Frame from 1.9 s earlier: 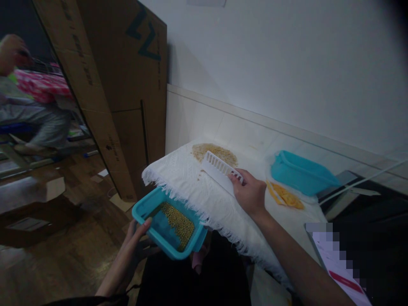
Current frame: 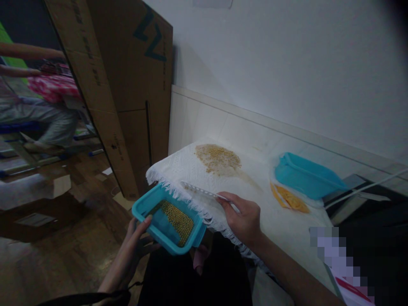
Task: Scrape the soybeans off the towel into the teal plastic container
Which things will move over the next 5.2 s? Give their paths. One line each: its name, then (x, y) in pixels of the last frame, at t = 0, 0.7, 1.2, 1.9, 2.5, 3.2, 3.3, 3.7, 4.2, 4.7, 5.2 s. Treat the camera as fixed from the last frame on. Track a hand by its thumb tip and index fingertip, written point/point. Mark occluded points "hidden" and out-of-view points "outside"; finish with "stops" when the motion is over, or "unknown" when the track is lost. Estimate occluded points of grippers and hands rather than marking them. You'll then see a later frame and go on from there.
white slotted plastic scraper: (205, 195) (224, 169) (222, 171) (221, 174) (228, 186) (227, 183) (226, 183) (219, 187) (206, 203) (211, 173) (206, 187)
right hand: (221, 197)/(214, 199) (233, 172)/(231, 168) (232, 172)/(230, 170) (231, 176)/(229, 173) (239, 188)/(236, 186) (238, 186)/(236, 184) (237, 185)/(235, 183) (232, 187)/(229, 186) (225, 202)/(222, 203) (222, 176)/(218, 173) (219, 188)/(214, 189)

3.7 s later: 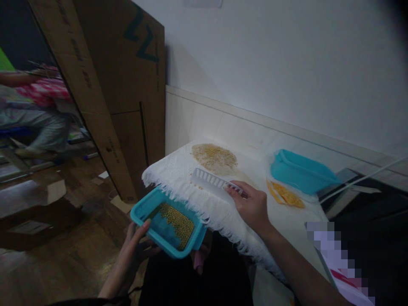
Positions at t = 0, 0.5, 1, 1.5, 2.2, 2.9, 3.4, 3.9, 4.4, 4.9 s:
white slotted plastic scraper: (215, 186) (202, 203) (207, 173) (202, 187) (229, 168) (219, 173) (224, 170) (217, 175) (225, 184) (223, 187)
right hand: (228, 186)/(225, 186) (221, 201)/(217, 202) (217, 175)/(214, 173) (214, 188)/(209, 189) (239, 170)/(237, 168) (230, 174)/(228, 171) (234, 172)/(232, 168) (228, 177)/(225, 175) (237, 185)/(234, 184) (237, 190)/(233, 189)

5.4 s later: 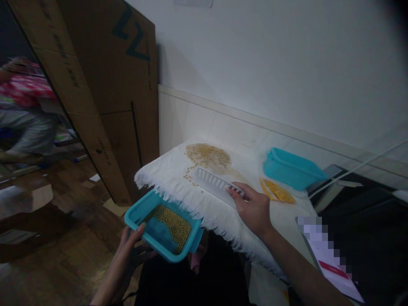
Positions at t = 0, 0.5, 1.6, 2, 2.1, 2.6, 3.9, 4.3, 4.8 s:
white slotted plastic scraper: (217, 187) (216, 189) (208, 186) (208, 178) (208, 178) (207, 184) (189, 203) (207, 170) (204, 169)
right hand: (230, 187)/(227, 186) (229, 190)/(225, 189) (221, 189)/(216, 189) (220, 181)/(216, 179) (219, 181)/(215, 179) (219, 187)/(215, 185) (208, 199)/(204, 200) (216, 170)/(215, 166) (212, 170)/(210, 166)

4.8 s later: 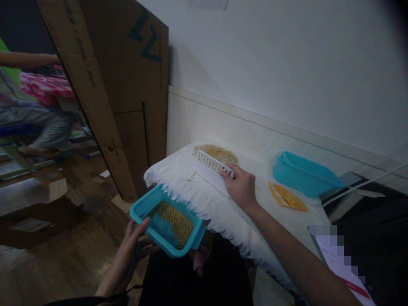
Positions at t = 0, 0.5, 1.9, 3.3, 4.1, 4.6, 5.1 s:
white slotted plastic scraper: (213, 171) (205, 177) (218, 165) (209, 170) (204, 172) (201, 179) (205, 186)
right hand: (221, 171)/(219, 168) (215, 177)/(212, 175) (227, 165)/(225, 162) (218, 170)/(214, 166) (213, 174)/(210, 170) (213, 181)/(209, 180) (219, 189)/(214, 188)

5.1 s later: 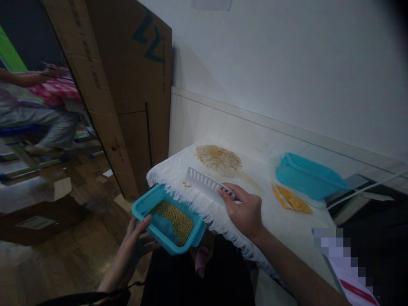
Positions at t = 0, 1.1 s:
white slotted plastic scraper: (208, 186) (198, 195)
right hand: (221, 189)/(217, 188) (215, 195)/(209, 195)

